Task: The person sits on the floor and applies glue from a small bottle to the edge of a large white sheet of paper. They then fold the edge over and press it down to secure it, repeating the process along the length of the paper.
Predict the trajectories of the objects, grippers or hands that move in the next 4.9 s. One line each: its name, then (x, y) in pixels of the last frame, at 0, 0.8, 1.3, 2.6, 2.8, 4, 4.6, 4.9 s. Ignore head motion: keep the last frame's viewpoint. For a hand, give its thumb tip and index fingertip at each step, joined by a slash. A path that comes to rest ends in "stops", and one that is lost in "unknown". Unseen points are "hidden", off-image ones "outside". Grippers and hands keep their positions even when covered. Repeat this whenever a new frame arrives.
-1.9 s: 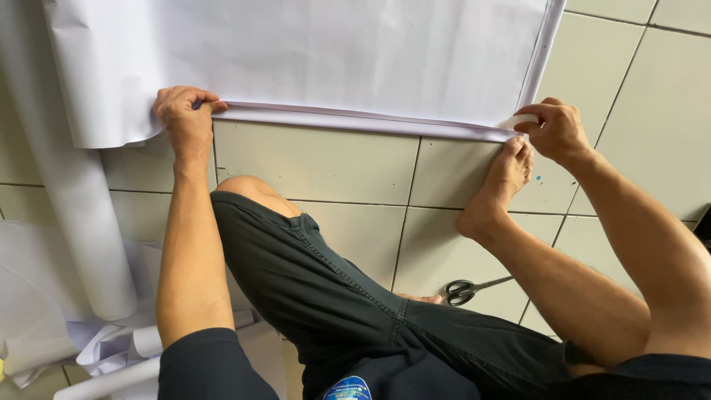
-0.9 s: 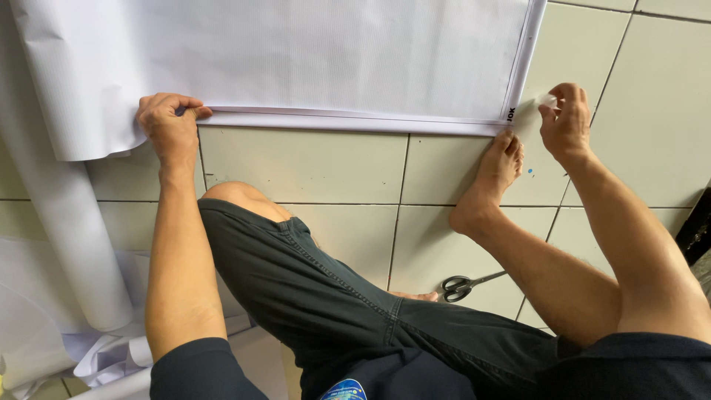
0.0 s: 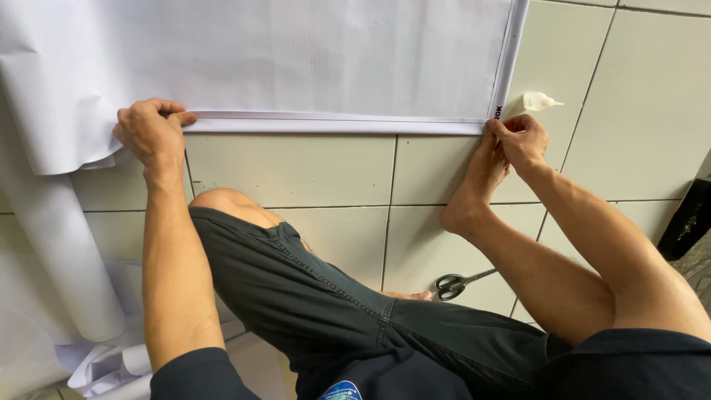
large white paper sheet: (276, 64) (273, 62) (278, 67) (285, 62) (289, 64) (274, 47) (276, 34) (272, 33)
left hand: (186, 117)/(185, 114) (194, 115)/(181, 115) (195, 116)/(183, 116) (190, 143)/(196, 121) (193, 144)/(199, 120) (370, 155)/(386, 129) (372, 153)/(389, 127) (360, 136)/(376, 127)
right hand: (491, 122)/(502, 128) (440, 157)/(436, 129) (383, 162)/(366, 129) (257, 157)/(239, 126) (302, 155)/(290, 125) (427, 154)/(425, 126) (521, 168)/(515, 132) (531, 142)/(543, 129)

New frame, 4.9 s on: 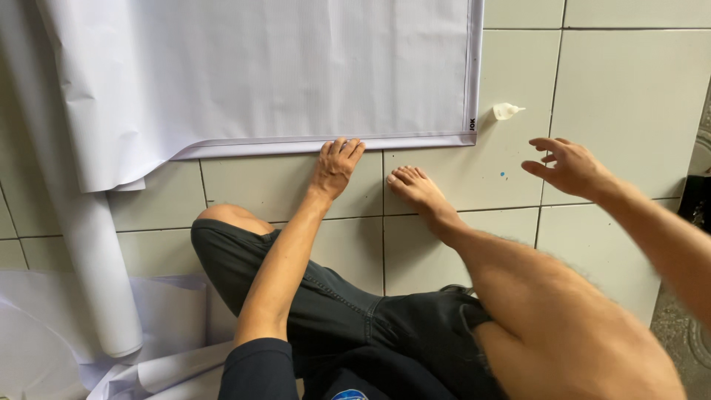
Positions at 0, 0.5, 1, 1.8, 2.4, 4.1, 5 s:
small white glue bottle: (504, 111) (501, 100) (583, 122) (487, 125) (518, 119) (514, 118) (512, 121)
large white paper sheet: (272, 76) (283, 64) (348, 68) (398, 83) (434, 65) (384, 63) (410, 24)
left hand: (351, 155)/(363, 146) (357, 151)/(365, 140) (309, 124)/(288, 99) (200, 108)/(159, 99) (188, 79)/(233, 68) unknown
right hand: (505, 149)/(516, 138) (486, 91)/(491, 94) (557, 113)/(572, 114) (456, 135)/(477, 126) (484, 130)/(508, 124) stops

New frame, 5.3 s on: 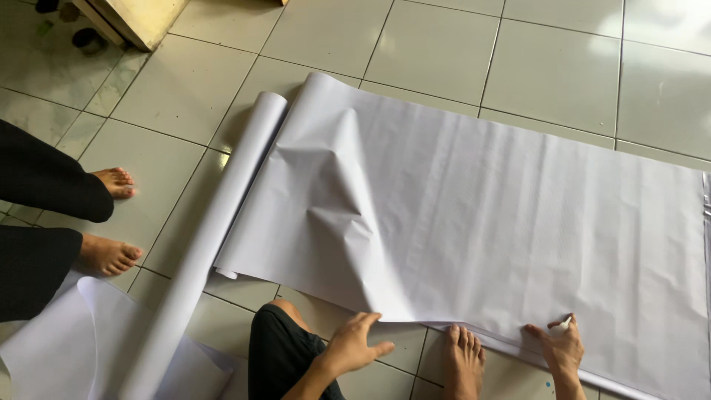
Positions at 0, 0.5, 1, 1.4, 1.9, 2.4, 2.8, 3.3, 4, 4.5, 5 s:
small white glue bottle: (560, 328) (559, 326) (563, 330) (565, 330) (611, 384) outside outside (613, 337) (475, 355) (402, 365) (402, 366)
large white paper sheet: (483, 228) (484, 228) (484, 229) (480, 230) (474, 226) (472, 219) (456, 216) (448, 221) (445, 227) (449, 230) (438, 232)
left hand: (392, 344)/(380, 315) (310, 270)/(287, 249) (310, 274)/(287, 255) (299, 262)/(280, 252) (244, 246)/(218, 250) (250, 251)/(244, 254) (233, 258)/(210, 255) (375, 304)/(388, 289) (341, 276)/(351, 265) (318, 261)/(323, 263) (355, 274)/(343, 274)
right hand: (526, 325)/(551, 328) (524, 322)/(550, 324) (527, 323)/(558, 327) (529, 327)/(559, 327) (583, 360)/(613, 382) (597, 376)/(614, 387) (604, 379)/(619, 396) (598, 330)/(610, 325) (451, 345)/(436, 340) (407, 371)/(394, 360) (521, 326)/(530, 318)

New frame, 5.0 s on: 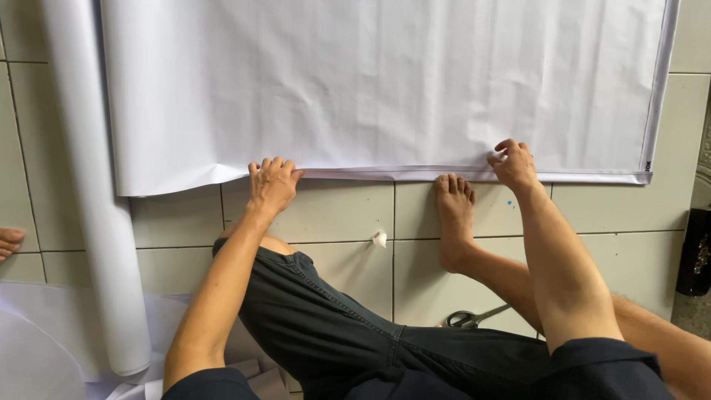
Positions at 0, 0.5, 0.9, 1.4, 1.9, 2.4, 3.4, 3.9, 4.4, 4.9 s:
small white glue bottle: (380, 239) (380, 239) (380, 239) (380, 239) (380, 239) (380, 239) (380, 239) (380, 238) (318, 162) (282, 167)
large white paper sheet: (383, 84) (390, 89) (393, 94) (395, 94) (384, 98) (379, 90) (374, 91) (381, 100) (375, 94) (371, 96)
left hand: (303, 169)/(290, 173) (308, 168)/(293, 167) (308, 168)/(290, 166) (308, 171)/(290, 171) (307, 173)/(290, 171) (254, 174)/(244, 179) (254, 176)/(245, 172) (254, 167)/(256, 164) (256, 172)/(249, 172) (249, 171)/(248, 174)
right hand: (485, 161)/(493, 149) (496, 170)/(520, 157) (450, 173)/(446, 164) (423, 202)/(406, 184) (329, 201)/(311, 181) (322, 201)/(302, 181) (349, 199)/(325, 187) (384, 243)/(370, 228) (317, 174)/(316, 159) (283, 170)/(278, 159)

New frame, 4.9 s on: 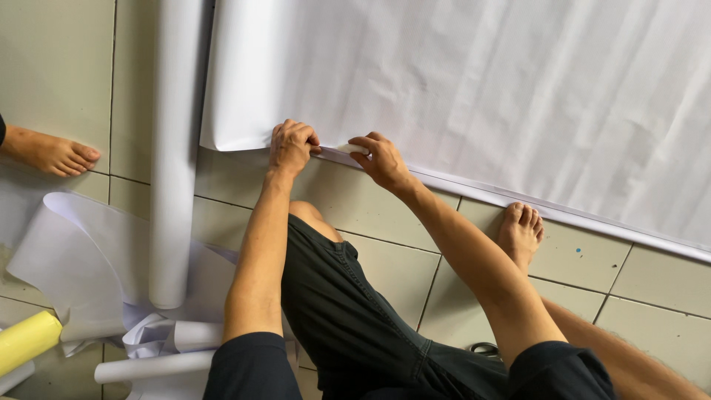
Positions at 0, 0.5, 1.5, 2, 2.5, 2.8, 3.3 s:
small white glue bottle: (353, 149) (348, 152) (448, 168) (523, 180) (533, 180) (523, 184) (468, 222)
large white paper sheet: (467, 96) (467, 97) (471, 103) (479, 111) (479, 108) (493, 91) (487, 56)
right hand: (353, 153)/(351, 140) (351, 159)/(345, 149) (450, 171)/(445, 163) (523, 181)/(518, 175) (536, 183)/(528, 177) (539, 180)/(532, 181) (463, 223)/(455, 214)

